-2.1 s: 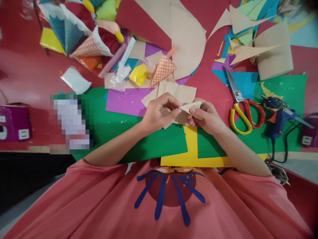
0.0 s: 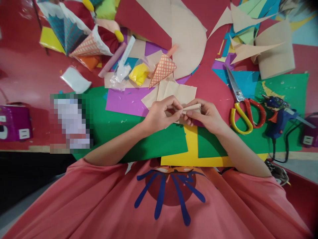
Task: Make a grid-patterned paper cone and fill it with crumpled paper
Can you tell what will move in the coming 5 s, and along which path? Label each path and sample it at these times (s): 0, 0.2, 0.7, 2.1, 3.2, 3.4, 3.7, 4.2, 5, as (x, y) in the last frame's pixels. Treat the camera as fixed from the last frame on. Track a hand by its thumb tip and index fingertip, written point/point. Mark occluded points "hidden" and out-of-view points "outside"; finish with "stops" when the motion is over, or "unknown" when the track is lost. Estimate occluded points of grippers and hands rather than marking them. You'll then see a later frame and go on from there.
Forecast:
beige tissue paper sheet: (192, 108) (193, 105) (194, 108) (194, 112) (188, 112) (187, 112) (186, 111) (186, 112) (191, 108)
left hand: (184, 112)/(179, 111) (187, 111)/(180, 111) (189, 110)/(181, 110) (186, 115)/(182, 113) (178, 110)/(177, 115) (178, 109)/(178, 114) (180, 111)/(177, 113) (177, 108)/(176, 113) (181, 105)/(178, 112)
right hand: (185, 113)/(185, 110) (188, 111)/(185, 106) (192, 111)/(189, 106) (187, 114)/(184, 112) (184, 113)/(186, 116) (185, 113)/(186, 117) (185, 112)/(186, 116) (184, 112)/(186, 117) (187, 111)/(189, 110)

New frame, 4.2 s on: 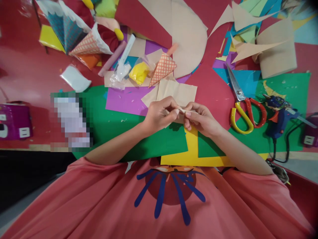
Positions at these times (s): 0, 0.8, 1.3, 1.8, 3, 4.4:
orange grid-patterned paper cone: (164, 68) (164, 68) (164, 68) (164, 68) (165, 66) (181, 112)
beige tissue paper sheet: (186, 111) (192, 108) (192, 110) (190, 100) (206, 87) hidden
left hand: (177, 108)/(176, 112) (181, 104)/(178, 112) (185, 109)/(177, 112) (178, 95)/(176, 105) (162, 80)/(156, 74) (168, 107)/(170, 107)
right hand: (185, 112)/(186, 116) (188, 110)/(190, 110) (187, 111)/(188, 109) (196, 102)/(190, 100) (213, 89)/(210, 87) (186, 120)/(189, 125)

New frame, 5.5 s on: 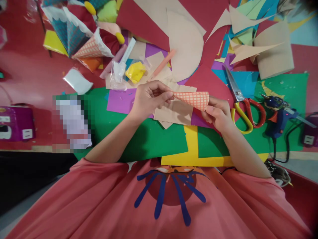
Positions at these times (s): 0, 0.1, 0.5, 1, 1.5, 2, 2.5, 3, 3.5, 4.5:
orange grid-patterned paper cone: (194, 100) (194, 100) (194, 100) (194, 100) (182, 109) (179, 108) (179, 109) (181, 111) (182, 115) (172, 108)
beige tissue paper sheet: hidden hidden hidden hidden hidden (184, 109) hidden hidden hidden (170, 106)
left hand: (173, 92)/(169, 94) (172, 92)/(169, 94) (173, 92)/(171, 93) (173, 94)/(171, 95) (167, 107)/(172, 105) (179, 110)/(172, 109) (172, 108)/(173, 107) (169, 108)/(173, 107) (180, 113)/(177, 110) (180, 112)/(176, 106)
right hand: (203, 105)/(197, 109) (203, 105)/(197, 108) (205, 103)/(199, 109) (210, 100)/(200, 105) (188, 120)/(180, 115) (193, 127)/(183, 115) (182, 128)/(179, 118) (180, 127)/(179, 123) (179, 131)/(183, 127) (179, 132)/(175, 108)

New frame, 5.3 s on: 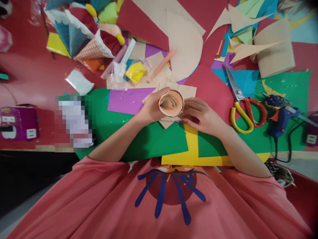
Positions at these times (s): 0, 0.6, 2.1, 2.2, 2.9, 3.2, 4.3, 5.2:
orange grid-patterned paper cone: (171, 104) (171, 104) hidden hidden hidden (168, 85) stops
beige tissue paper sheet: (185, 93) (186, 95) (187, 100) (182, 102) (186, 91) (187, 98) (184, 124) (181, 100)
left hand: (180, 112)/(173, 103) (180, 112)/(174, 101) (179, 98)/(178, 101) (176, 95)/(173, 99) (164, 91)/(167, 92) (161, 91)/(171, 86) (181, 96)/(188, 123) (178, 95)/(183, 92)
right hand: (183, 119)/(179, 117) (184, 116)/(180, 115) (213, 85)/(206, 94) (203, 94)/(202, 99) (205, 92)/(206, 87) (210, 92)/(207, 88) (201, 106)/(202, 112) (189, 105)/(193, 111)

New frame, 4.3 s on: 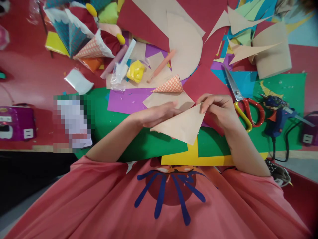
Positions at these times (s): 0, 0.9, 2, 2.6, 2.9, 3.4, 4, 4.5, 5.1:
beige tissue paper sheet: (184, 123) (181, 100) (182, 100) (185, 99) (183, 105) (182, 108) (189, 104) (193, 105) (193, 104)
left hand: (181, 96)/(188, 123) (178, 96)/(183, 93) (180, 97)/(181, 103) (182, 101)/(181, 102) (179, 97)/(182, 98) (174, 101)/(178, 102) (175, 102)/(182, 104) (187, 104)/(184, 104) (186, 104)/(181, 105)
right hand: (201, 106)/(202, 112) (189, 105)/(193, 111) (188, 108)/(196, 112) (198, 100)/(198, 96) (201, 100)/(197, 99) (204, 105)/(194, 107) (204, 95)/(193, 95) (191, 106)/(188, 100) (188, 107)/(187, 100)

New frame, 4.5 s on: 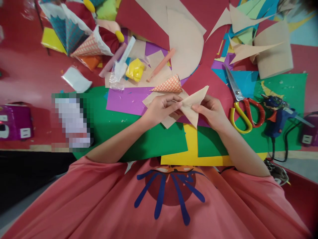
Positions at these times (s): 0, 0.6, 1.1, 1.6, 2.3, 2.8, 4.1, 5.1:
beige tissue paper sheet: (193, 105) (194, 104) (195, 108) (193, 106) (198, 112) (196, 110) (192, 113) (189, 115)
left hand: (187, 104)/(184, 104) (187, 104)/(181, 105) (188, 114)/(184, 109) (188, 108)/(181, 104) (187, 108)/(184, 105) (186, 107)/(186, 104) (185, 109)/(184, 107) (180, 106)/(179, 107)
right hand: (191, 106)/(188, 100) (188, 107)/(187, 99) (183, 116)/(187, 103) (188, 108)/(188, 102) (196, 107)/(191, 104) (197, 106)/(193, 112) (188, 111)/(188, 108) (185, 111)/(186, 110)

